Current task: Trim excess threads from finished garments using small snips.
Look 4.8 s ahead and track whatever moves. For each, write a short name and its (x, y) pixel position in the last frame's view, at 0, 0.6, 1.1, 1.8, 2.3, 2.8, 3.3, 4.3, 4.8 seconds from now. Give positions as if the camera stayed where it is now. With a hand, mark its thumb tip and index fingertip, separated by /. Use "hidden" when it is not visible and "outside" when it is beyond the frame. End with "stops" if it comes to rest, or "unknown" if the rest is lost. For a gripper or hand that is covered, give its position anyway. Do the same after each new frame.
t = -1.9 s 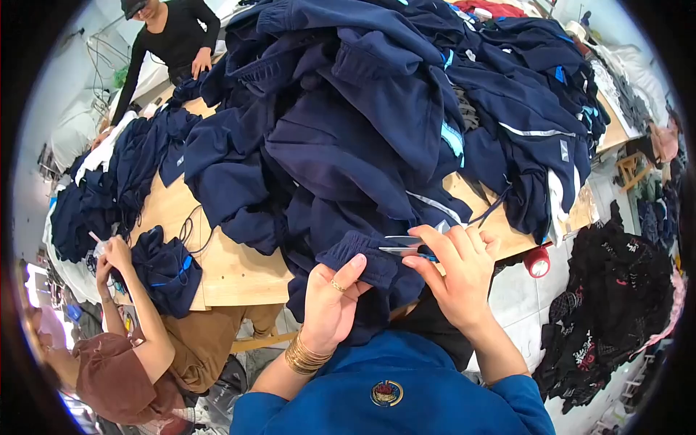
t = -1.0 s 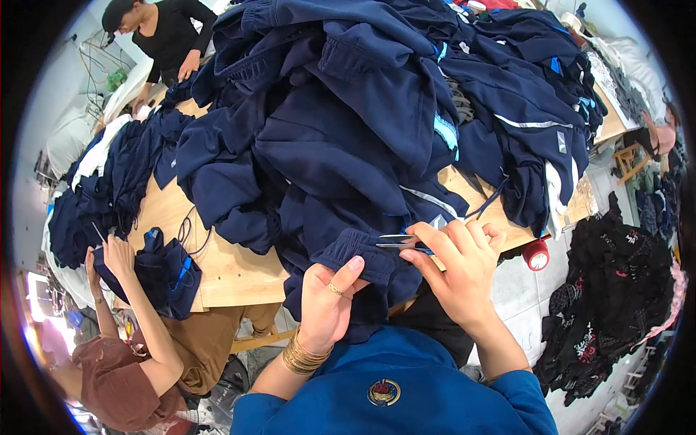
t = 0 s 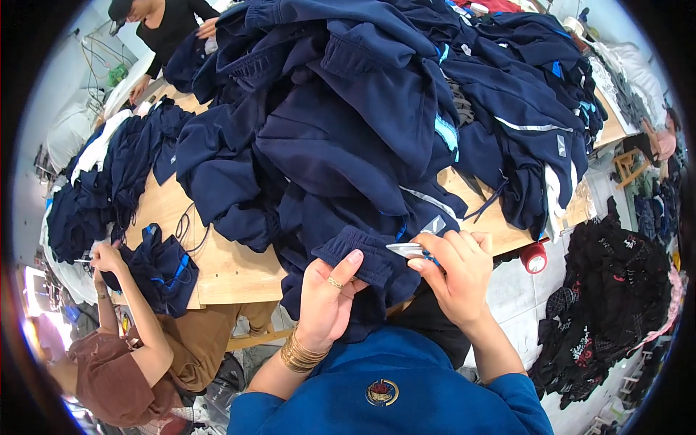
small snips with blue handles: (415, 251) (410, 247) (410, 246) (413, 245) (424, 248) (438, 254) (534, 175) (518, 121) (590, 131)
navy track pants with white stripe: (370, 272) (372, 272) (373, 272) (373, 272) (375, 275) (377, 283) (388, 274) (362, 271) (363, 235)
left hand: (352, 253)/(367, 243) (353, 252)/(372, 245) (356, 253)/(375, 248) (355, 254)/(375, 248) (352, 259)/(375, 254) (394, 297)/(389, 270) (335, 311)/(339, 290) (287, 258)/(311, 225) (201, 253)/(211, 226)
right hand: (406, 264)/(420, 240) (407, 258)/(419, 238) (406, 258)/(419, 236) (407, 256)/(419, 238) (415, 261)/(429, 237) (410, 271)/(406, 236) (491, 188)/(481, 183) (469, 160)/(453, 135) (562, 130)/(554, 125)

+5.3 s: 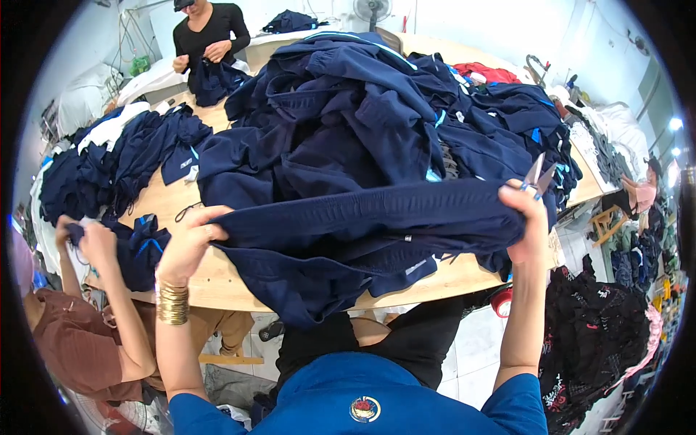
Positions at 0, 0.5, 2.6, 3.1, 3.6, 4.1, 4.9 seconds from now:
small snips with blue handles: (535, 183) (462, 174) (500, 262) (571, 285) (628, 303) (481, 325) (518, 324)
navy track pants with white stripe: (364, 241) (361, 260) (381, 292) (356, 270) (356, 288) (417, 337) (436, 346)
left hand: (220, 233)/(234, 214) (285, 256)/(307, 238) (278, 298)/(271, 280) (212, 243)/(219, 223) (289, 253)/(291, 218) (342, 319)/(347, 298) (384, 348)/(394, 338)
right hand: (506, 192)/(508, 183) (424, 203)/(431, 196) (474, 269)/(480, 252) (616, 272)/(610, 254) (614, 302)/(614, 287) (473, 331)/(469, 321) (499, 337)/(492, 336)

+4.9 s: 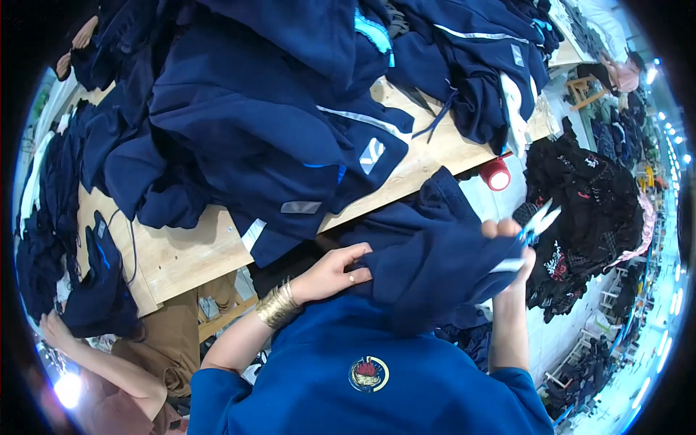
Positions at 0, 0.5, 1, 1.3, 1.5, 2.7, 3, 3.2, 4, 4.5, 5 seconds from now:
small snips with blue handles: (533, 228) (452, 230) (446, 215) (459, 231) (422, 289) (438, 317) (449, 281) (441, 253) (515, 234) (450, 254) (431, 244)
navy track pants with white stripe: (430, 259) (383, 228) (380, 213) (386, 215) (386, 216) (378, 224) (379, 225) (376, 225) (401, 240) (405, 222) (527, 276)
left hand: (366, 276)/(374, 259) (347, 201)/(361, 228) (345, 181)/(367, 193) (357, 190)/(365, 188) (327, 168)/(341, 163) (305, 165)/(342, 169) (305, 170)/(337, 174) (325, 192)/(336, 196) (285, 179)/(304, 189) (380, 190)/(398, 203) (395, 252)/(412, 221)
right hand: (510, 247)/(499, 243) (420, 225)/(422, 213) (413, 213)/(415, 210) (422, 230)/(433, 229) (414, 289)/(411, 286) (432, 307)/(421, 299) (442, 284)/(440, 274) (432, 257)/(440, 237) (500, 231)/(494, 234) (432, 250)/(446, 217) (639, 311)/(653, 274)

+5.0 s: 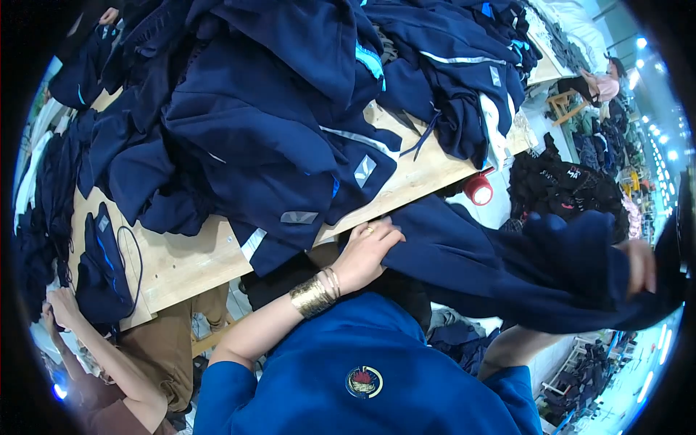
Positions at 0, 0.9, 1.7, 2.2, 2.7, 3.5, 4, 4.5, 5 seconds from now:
small snips with blue handles: (421, 245) (385, 226) (444, 218) (452, 203) (430, 215) (431, 252) (411, 258) (408, 242) (428, 229)
navy track pants with white stripe: (511, 270) (325, 261) (365, 283) (373, 282) (337, 245) (338, 243) (343, 250) (351, 254) (352, 240)
left hand: (386, 260)/(402, 230) (310, 250)/(319, 185) (351, 221)/(358, 209) (361, 259)/(358, 226) (274, 246)/(281, 237) (289, 262)/(297, 254) (290, 283)/(302, 285) (325, 246)/(320, 226) (293, 209)/(312, 211)
right hand: (623, 282)/(631, 246) (356, 234)/(357, 213) (429, 227)/(431, 202) (422, 218)/(436, 203) (403, 233)/(409, 223) (422, 247)/(413, 239) (397, 269)/(392, 257) (381, 246)/(383, 236) (410, 229)/(416, 213)

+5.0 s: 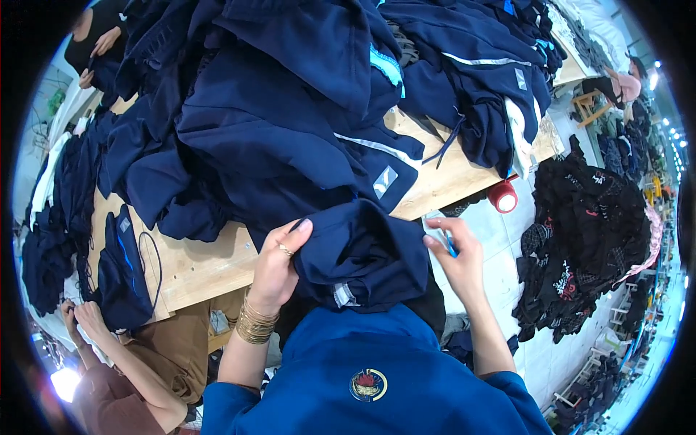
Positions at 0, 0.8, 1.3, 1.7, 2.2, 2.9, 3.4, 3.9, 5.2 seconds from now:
small snips with blue handles: (447, 241) (416, 207) (430, 213) (418, 258) (561, 182) (534, 103) (519, 143) (548, 182) hidden
navy track pants with white stripe: (364, 259) (350, 262) (346, 276) (308, 298) (443, 218) (63, 171) (76, 192) stops
navy track pants with blue trim: hidden hidden hidden hidden hidden hidden (99, 62) (148, 15) (207, 149)
left hand: (307, 221)/(327, 223) (275, 221)/(293, 225) (250, 247)/(271, 250) (130, 389)/(146, 401) (375, 330)/(368, 229) unknown
right hand: (429, 241)/(435, 225) (391, 213)/(390, 214) (407, 222)/(401, 227) (412, 263)/(417, 251) (530, 210)/(512, 180) (511, 94)/(480, 44) (490, 137)/(466, 144) (529, 173)/(509, 178) (363, 168)/(363, 109)

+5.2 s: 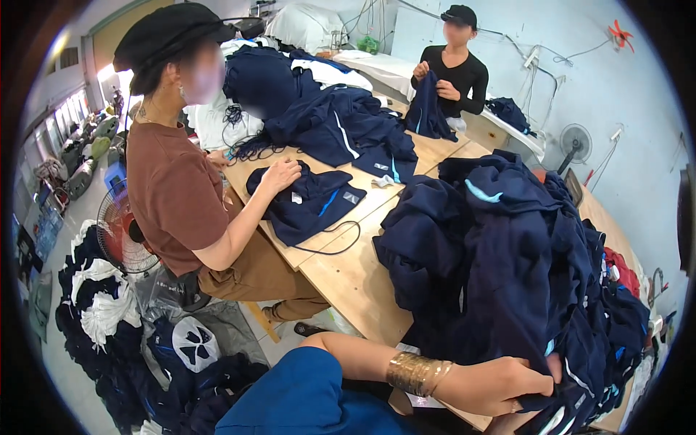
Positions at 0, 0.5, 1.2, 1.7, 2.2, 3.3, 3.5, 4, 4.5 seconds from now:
small snips with blue handles: hidden hidden hidden hidden outside (488, 431) (488, 429) (502, 415) outside
navy track pants with blue trim: (522, 315) (477, 378) (489, 422) (463, 407) (468, 430) (449, 428) (450, 428) (458, 418) (458, 426)
left hand: (521, 400)/(541, 395) (460, 332)/(486, 319) (457, 405)/(471, 394) (424, 385)/(438, 373) (441, 430)/(476, 407) (455, 411)/(463, 406) (451, 409)/(460, 404) (466, 405)/(468, 402) (457, 423)/(464, 413)
right hand: (524, 373)/(546, 357) (545, 418)/(552, 401) unknown

